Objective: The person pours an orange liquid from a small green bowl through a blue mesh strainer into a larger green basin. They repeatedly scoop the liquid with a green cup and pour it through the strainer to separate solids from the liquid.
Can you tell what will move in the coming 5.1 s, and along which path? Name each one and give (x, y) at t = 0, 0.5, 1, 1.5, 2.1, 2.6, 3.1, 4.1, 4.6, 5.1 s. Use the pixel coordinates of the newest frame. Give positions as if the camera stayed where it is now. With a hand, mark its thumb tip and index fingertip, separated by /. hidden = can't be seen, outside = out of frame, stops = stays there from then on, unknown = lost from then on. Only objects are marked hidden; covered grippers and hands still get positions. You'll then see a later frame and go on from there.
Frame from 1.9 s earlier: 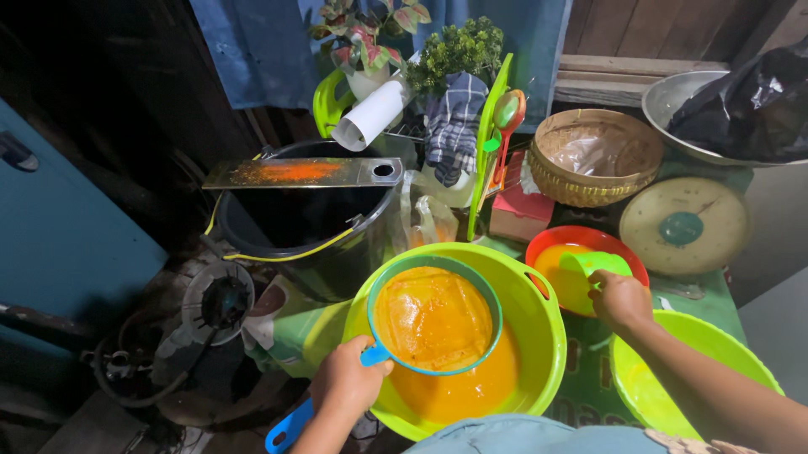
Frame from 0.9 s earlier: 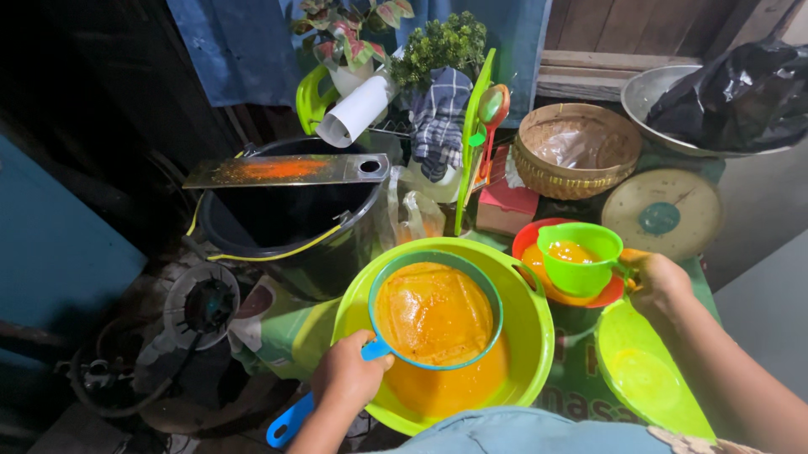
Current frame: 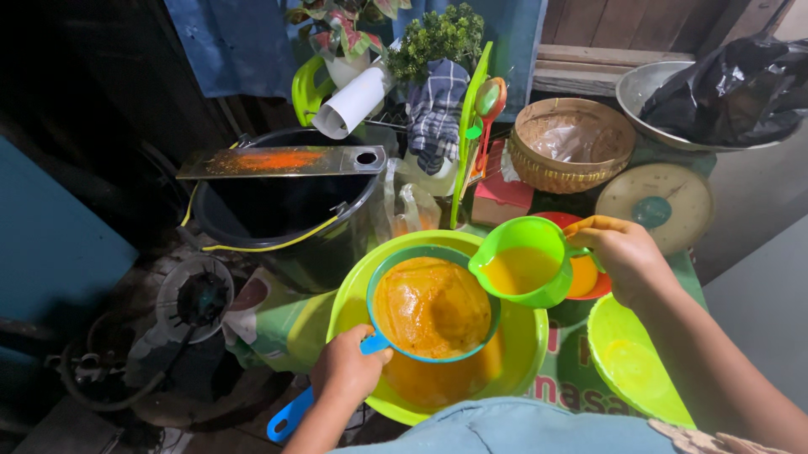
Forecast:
right hand: (577, 237)/(565, 234) (563, 238)/(555, 237) (558, 238)/(550, 237) (556, 236)/(548, 236) (554, 236)/(546, 236) stops

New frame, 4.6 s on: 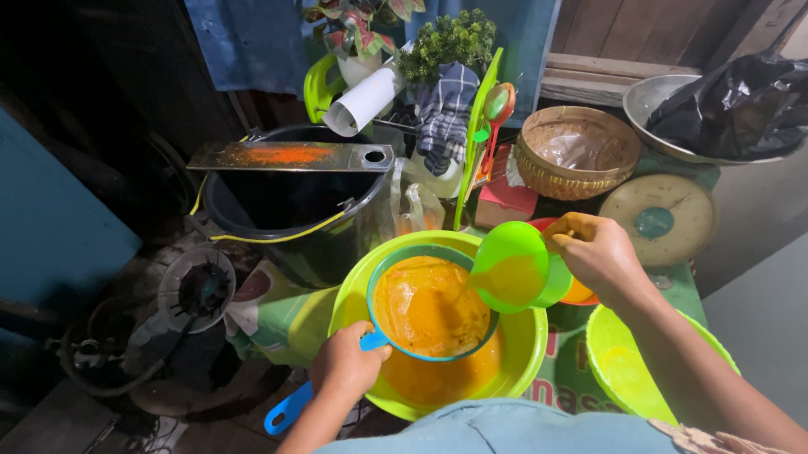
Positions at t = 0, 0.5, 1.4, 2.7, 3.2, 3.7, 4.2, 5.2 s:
blue mesh strainer: (432, 304) (433, 303) (427, 299) (425, 310) (430, 302) (424, 303) (420, 300) (414, 293)
green plastic cup with handle: (520, 266) (519, 266) (513, 255) (515, 272) (524, 280) (511, 283) (496, 266) (488, 260)
left hand: (388, 351)/(374, 332) (388, 351)/(375, 333) (393, 358)/(374, 342) (409, 367)/(404, 365) (409, 355)/(403, 354) (398, 351)/(393, 353) (396, 348)/(392, 352) (392, 339)/(386, 343)
right hand: (550, 239)/(545, 237) (551, 239)/(546, 237) (567, 239)/(558, 232) (545, 292)/(544, 275) (546, 310)/(551, 291) (526, 314)/(534, 294) (517, 298)/(520, 278) (514, 293)/(516, 270)

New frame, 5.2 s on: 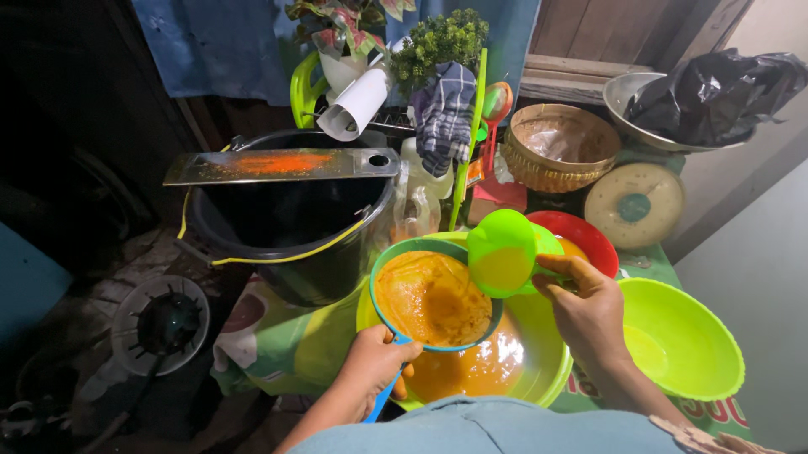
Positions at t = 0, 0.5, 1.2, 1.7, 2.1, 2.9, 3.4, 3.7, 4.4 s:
right hand: (542, 282)/(539, 260) (545, 284)/(539, 260) (545, 283)/(541, 261) (548, 284)/(543, 260) (549, 284)/(544, 261) (546, 283)/(542, 261) (555, 289)/(543, 262) stops

